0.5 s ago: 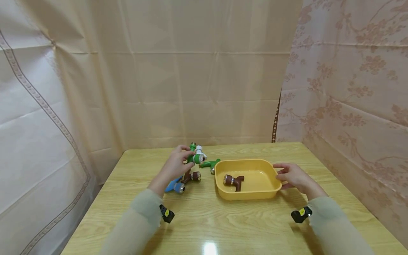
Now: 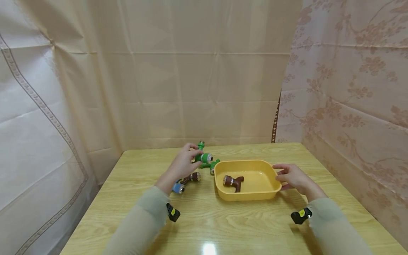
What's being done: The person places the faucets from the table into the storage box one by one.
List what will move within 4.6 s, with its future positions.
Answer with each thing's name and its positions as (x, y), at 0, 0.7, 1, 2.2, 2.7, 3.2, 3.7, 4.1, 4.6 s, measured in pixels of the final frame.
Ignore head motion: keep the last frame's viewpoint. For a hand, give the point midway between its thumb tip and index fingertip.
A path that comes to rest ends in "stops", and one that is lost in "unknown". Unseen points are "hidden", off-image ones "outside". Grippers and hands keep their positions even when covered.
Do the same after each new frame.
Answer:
green faucet: (201, 156) (213, 159) (219, 160) (236, 168) (238, 172) (250, 177) (258, 173) stops
left hand: (204, 158) (216, 161) (221, 162) (239, 169) (242, 174) (243, 175) (242, 174) (241, 172) (237, 167)

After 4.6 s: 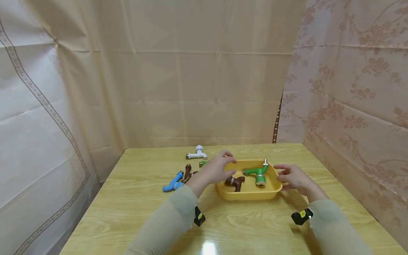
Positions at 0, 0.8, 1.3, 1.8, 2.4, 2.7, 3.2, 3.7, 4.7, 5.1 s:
left hand: (238, 167) (225, 164) (216, 163) (207, 165) (198, 163) (194, 164) (189, 169) (187, 174) (182, 183) (182, 185)

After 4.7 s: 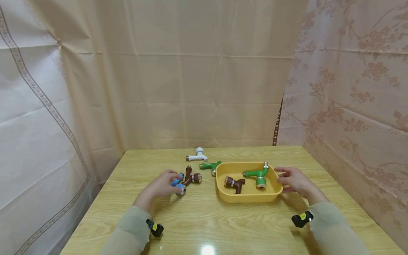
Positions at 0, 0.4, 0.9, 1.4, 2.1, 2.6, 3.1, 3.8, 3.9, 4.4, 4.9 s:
blue faucet: (177, 185) (176, 185) (177, 186) (177, 186) (177, 187) (178, 184) (178, 182) (180, 176) (180, 176) (181, 174) (183, 172)
left hand: (183, 185) (182, 186) (180, 190) (178, 189) (179, 190) (181, 187) (181, 184) (183, 178) (184, 178) (185, 177) (187, 176)

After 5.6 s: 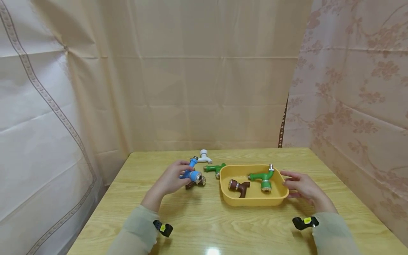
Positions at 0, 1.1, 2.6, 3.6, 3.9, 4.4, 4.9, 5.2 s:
blue faucet: (191, 173) (209, 165) (237, 174) (256, 179) stops
left hand: (194, 175) (213, 167) (239, 177) (244, 174) (244, 174) (242, 170) (236, 167) (229, 164)

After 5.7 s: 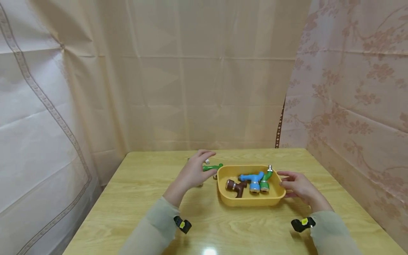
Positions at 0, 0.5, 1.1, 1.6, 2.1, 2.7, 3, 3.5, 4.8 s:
brown faucet: (191, 179) (191, 179) (191, 179) (191, 179) (193, 180) (194, 179) (194, 179) (194, 179) (196, 172)
left hand: (217, 161) (207, 161) (198, 164) (198, 170) (198, 176) (196, 182) (195, 183) (194, 183) (196, 175)

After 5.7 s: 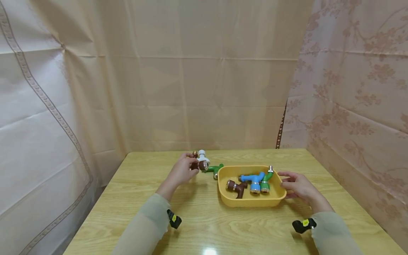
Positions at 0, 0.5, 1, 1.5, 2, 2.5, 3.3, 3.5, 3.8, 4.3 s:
brown faucet: (198, 164) (199, 161) (203, 162) (215, 164) (226, 167) (236, 171) (241, 176) (241, 178) (241, 190) (241, 190)
left hand: (199, 167) (200, 163) (205, 164) (217, 167) (228, 168) (238, 173) (243, 177) (243, 178) (243, 176) (240, 174)

